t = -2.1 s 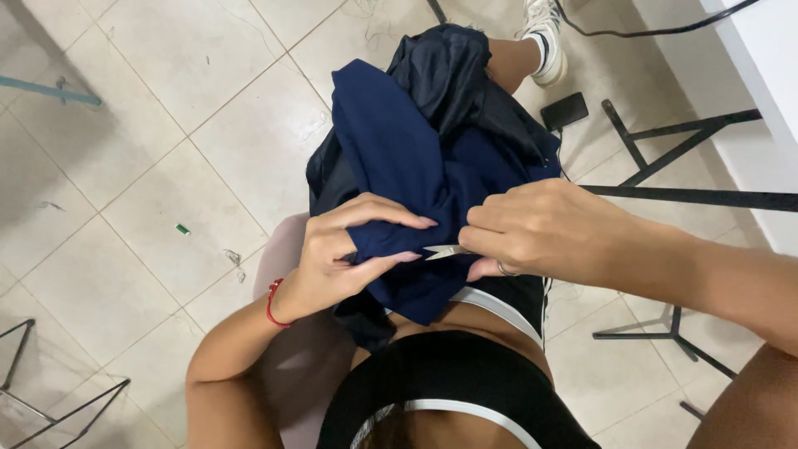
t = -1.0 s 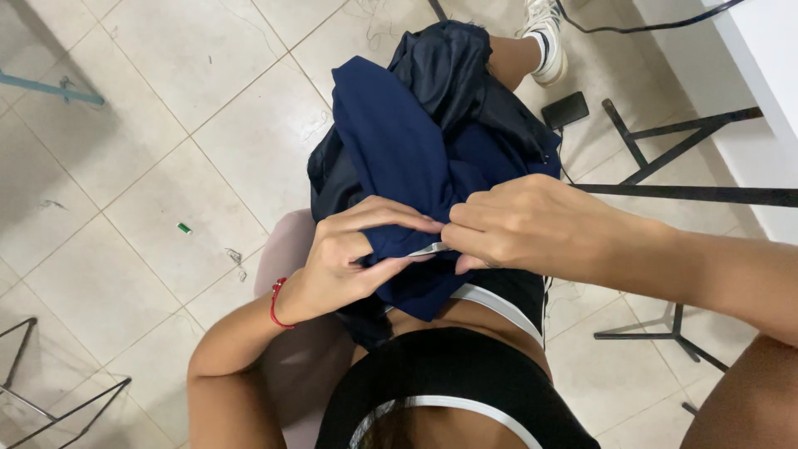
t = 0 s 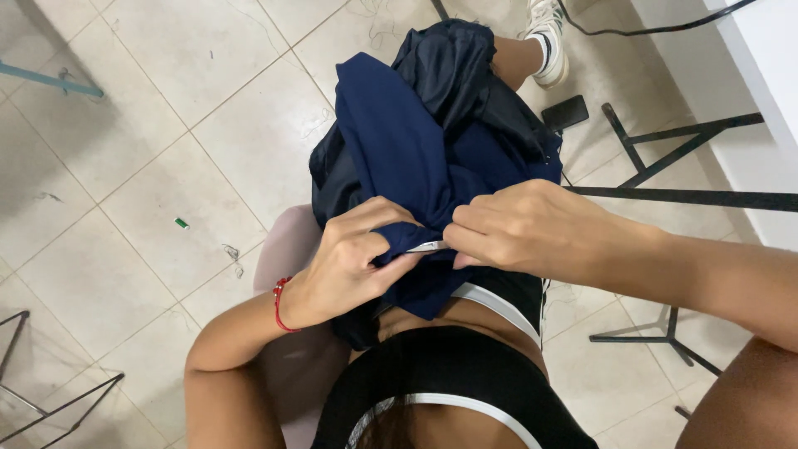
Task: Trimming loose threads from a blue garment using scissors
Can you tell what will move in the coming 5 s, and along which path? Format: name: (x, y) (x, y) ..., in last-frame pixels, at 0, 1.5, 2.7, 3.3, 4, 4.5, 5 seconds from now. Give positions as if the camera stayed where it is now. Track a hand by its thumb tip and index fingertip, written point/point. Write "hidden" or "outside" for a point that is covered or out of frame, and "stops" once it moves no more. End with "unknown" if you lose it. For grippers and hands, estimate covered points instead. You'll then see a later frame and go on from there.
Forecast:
navy blue garment with dark lining: (420, 165) (396, 181) (397, 175) (404, 180) (406, 178) (383, 169) (398, 174)
small metal scissors: (443, 246) (435, 209) (437, 190) (435, 244) (436, 245) (432, 212) (446, 237)
left hand: (425, 248)/(421, 243) (395, 262)/(363, 267) (393, 248)/(392, 245) (386, 250)/(386, 242) (390, 259)/(393, 249) (399, 262)/(383, 249) (388, 235)/(370, 232)
right hand: (449, 256)/(480, 244) (409, 205)/(396, 209) (398, 215)/(404, 200) (443, 278)/(465, 244) (448, 266)/(476, 248) (401, 233)/(393, 229) (421, 206)/(417, 215)

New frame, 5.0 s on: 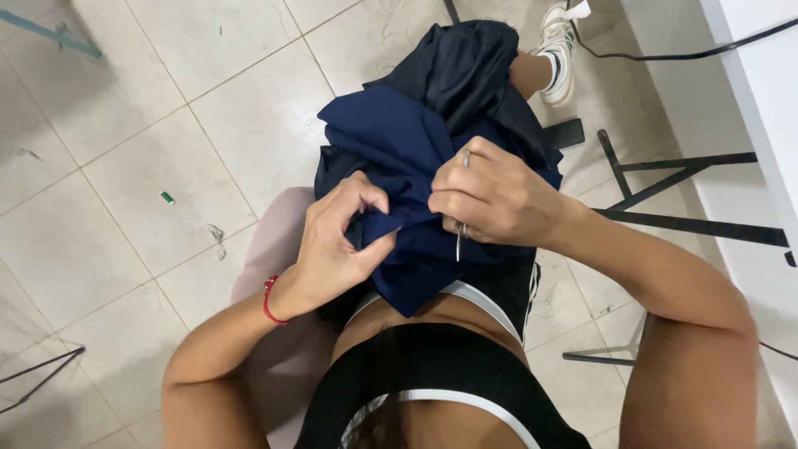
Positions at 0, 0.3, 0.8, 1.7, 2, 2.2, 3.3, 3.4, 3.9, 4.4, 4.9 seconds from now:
navy blue garment with dark lining: (420, 162) (428, 152) (433, 161) (432, 163) (436, 163) (433, 162) (486, 151) (488, 153) (488, 145) (478, 150) (482, 153)
small metal scissors: (461, 228) (463, 198) (494, 217) (491, 195) (485, 209) (481, 206) (566, 174) (561, 169) (556, 176) (538, 239) (536, 252)
left hand: (401, 221)/(385, 217) (406, 244)/(419, 237) (426, 250)/(412, 230) (416, 241)/(416, 224) (421, 234)/(421, 227) (417, 224)/(408, 216) (479, 207)/(487, 203) (476, 205)/(478, 209) (473, 206)/(475, 198) (447, 203)/(466, 219) (466, 221)/(450, 201)
right hand: (440, 195)/(435, 203) (433, 228)/(415, 210) (442, 218)/(441, 213) (440, 227)/(441, 208) (442, 230)/(450, 210) (446, 228)/(449, 204) (519, 187)/(516, 173) (503, 186)/(503, 171) (497, 192)/(497, 173) (486, 208)/(500, 188) (511, 201)/(505, 208)

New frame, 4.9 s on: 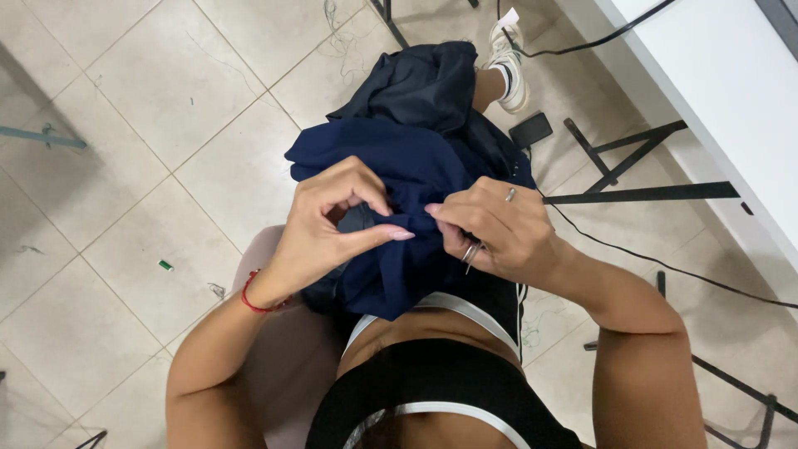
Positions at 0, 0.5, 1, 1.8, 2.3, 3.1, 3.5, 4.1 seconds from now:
navy blue garment with dark lining: (405, 168) (406, 171) (404, 170) (415, 165) (417, 165) (410, 169) (415, 177) (432, 175)
small metal scissors: (473, 249) (483, 235) (474, 242) (480, 214) (439, 235) (460, 186) (467, 227) (555, 126)
left hand: (406, 233)/(389, 218) (409, 235)/(402, 230) (417, 229)/(405, 227) (408, 225)/(402, 225) (401, 225)/(402, 220) (369, 208)/(364, 204) (351, 211)/(331, 196) (397, 256)/(380, 257)
right hand: (440, 206)/(436, 215) (439, 202)/(440, 209) (432, 204)/(436, 211) (475, 242)/(463, 180) (459, 287)/(459, 236) (439, 173)/(439, 167) (459, 211)/(462, 206) (562, 108)/(547, 94)

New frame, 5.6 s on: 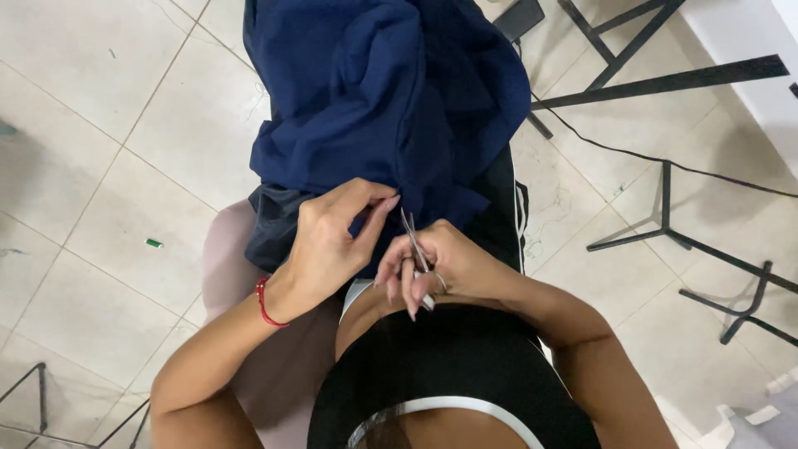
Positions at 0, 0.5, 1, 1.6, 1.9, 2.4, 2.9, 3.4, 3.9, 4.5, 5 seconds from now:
navy blue garment with dark lining: (389, 125) (380, 129) (381, 128) (380, 128) (381, 127) (387, 128) (391, 126) (385, 126) (376, 134) stops
small metal scissors: (416, 247) (417, 232) (420, 233) (424, 232) (429, 232) (462, 197) (463, 214) (419, 261) (418, 251) stops
left hand: (391, 199)/(398, 198) (387, 211)/(398, 214) (387, 215)/(386, 233) (386, 219)/(397, 235) (387, 218)/(395, 233) (378, 213)/(375, 219) (397, 197)/(388, 218) (392, 229)/(399, 224) (399, 248)/(383, 257) (399, 249)/(389, 259) (394, 251)/(391, 257)
right hand: (418, 302)/(384, 282) (400, 274)/(389, 265) (398, 270)/(397, 270) (408, 274)/(405, 272) (406, 279)/(410, 271) (432, 181)/(441, 182) (438, 196)/(446, 200) (401, 299)/(400, 299) (393, 288)/(399, 287) (394, 288)/(402, 295) (397, 288)/(404, 294)

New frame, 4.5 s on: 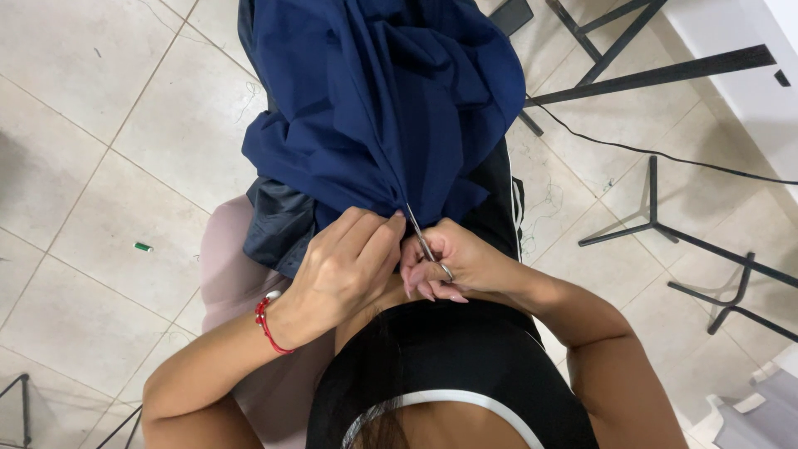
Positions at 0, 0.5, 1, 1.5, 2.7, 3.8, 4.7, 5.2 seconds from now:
small metal scissors: (424, 243) (426, 244) (428, 238) (430, 235) (478, 226) (432, 238) (501, 174) (542, 175)
left hand: (407, 236)/(396, 248) (403, 238)/(398, 245) (402, 240)/(406, 240) (402, 247)/(404, 248) (391, 209)/(394, 212) (396, 237)/(401, 222) (446, 238)/(432, 229) outside
right hand: (400, 279)/(408, 287) (403, 279)/(409, 285) (407, 273)/(417, 285) (412, 279)/(419, 283) (436, 219)/(446, 202) (412, 285)/(418, 277) (485, 157)/(481, 154) (511, 158)/(517, 153)

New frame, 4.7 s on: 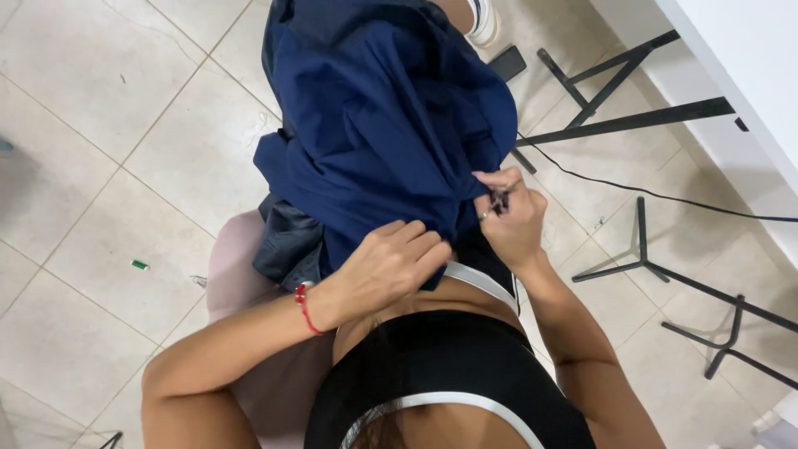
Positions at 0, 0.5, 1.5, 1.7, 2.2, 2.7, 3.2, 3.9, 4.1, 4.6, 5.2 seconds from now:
navy blue garment with dark lining: (384, 137) (394, 139) (394, 134) (391, 152) (393, 157) (389, 156) (390, 162) (386, 163) stops
small metal scissors: (499, 200) (536, 202) (524, 178) (511, 194) (522, 216) (468, 229) (500, 264) (434, 279) (434, 276) (435, 273) (433, 268)
left hand: (449, 252)/(436, 244) (346, 21)/(352, 33) (403, 265)/(401, 255) (425, 326)/(455, 306) (434, 340)/(460, 326) (429, 265)/(410, 239) (406, 248)/(406, 245) (407, 277)/(407, 255) (411, 281)/(408, 259) (409, 282)/(410, 264) (408, 286)/(410, 268)
right hand: (485, 184)/(481, 181) (508, 186)/(513, 181) (491, 161)/(511, 169) (492, 187)/(507, 179) (493, 193)/(502, 196) (434, 216)/(447, 213) (446, 279)/(465, 220) (418, 324)/(420, 311) (417, 318)/(424, 308) (416, 311)/(426, 306) (412, 304)/(432, 300)

